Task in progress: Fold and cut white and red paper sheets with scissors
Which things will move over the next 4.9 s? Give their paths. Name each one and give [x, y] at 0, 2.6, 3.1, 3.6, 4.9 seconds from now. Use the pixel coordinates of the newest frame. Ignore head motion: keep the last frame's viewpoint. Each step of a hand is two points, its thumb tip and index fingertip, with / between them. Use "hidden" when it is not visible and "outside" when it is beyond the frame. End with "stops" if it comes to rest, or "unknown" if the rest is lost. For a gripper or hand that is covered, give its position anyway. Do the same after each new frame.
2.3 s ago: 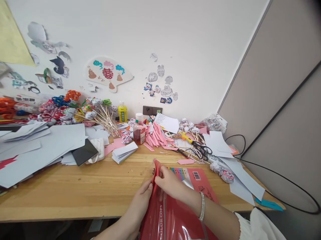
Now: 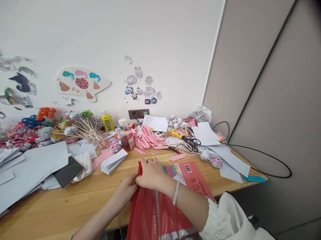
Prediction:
plastic pack of red paper: [168, 203] [184, 174] [182, 177] [178, 176] [178, 185]
right hand: [138, 179]/[141, 165] [213, 159]/[211, 157] [211, 161]/[208, 158] [208, 158]/[204, 156] [221, 164]/[208, 157]

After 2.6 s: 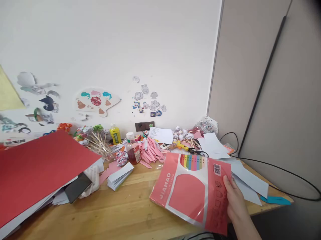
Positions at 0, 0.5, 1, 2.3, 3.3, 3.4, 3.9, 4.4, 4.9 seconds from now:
plastic pack of red paper: [193, 191] [191, 195] [186, 194] [187, 204] [181, 203] [181, 202] [191, 203] [194, 205] [188, 207]
right hand: [223, 175]/[221, 172] [221, 176]/[219, 173] [218, 174]/[214, 171] [233, 181]/[218, 172] [217, 173]/[213, 170] [215, 172]/[212, 170] [217, 174]/[213, 170] [219, 174]/[216, 170] [222, 175]/[217, 172]

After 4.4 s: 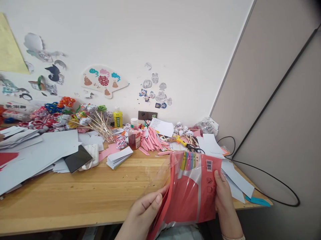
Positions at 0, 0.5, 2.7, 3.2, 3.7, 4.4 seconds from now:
plastic pack of red paper: [188, 191] [182, 192] hidden [169, 159] [163, 150] [164, 150]
left hand: [164, 195]/[171, 186] [152, 194]/[158, 174] [132, 178]/[137, 172] [119, 143]/[128, 141] [135, 106]/[142, 111] [147, 106]/[152, 113]

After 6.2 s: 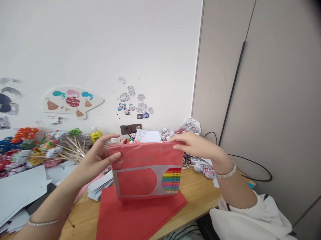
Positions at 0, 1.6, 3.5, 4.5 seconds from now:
plastic pack of red paper: [146, 171] [190, 141] stops
bunch of paper flowers on wooden sticks: [68, 149] [68, 149] [73, 145] [64, 142]
right hand: [173, 147]/[171, 151] [186, 146]/[187, 150] [78, 149]/[77, 150] [85, 158]/[77, 157]

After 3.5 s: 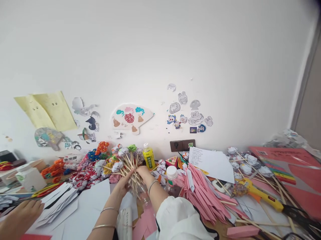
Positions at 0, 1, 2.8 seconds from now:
bunch of paper flowers on wooden sticks: [129, 168] [118, 183] [113, 191]
right hand: [134, 164]/[133, 165] [140, 186]/[133, 184] [143, 204]/[141, 215]

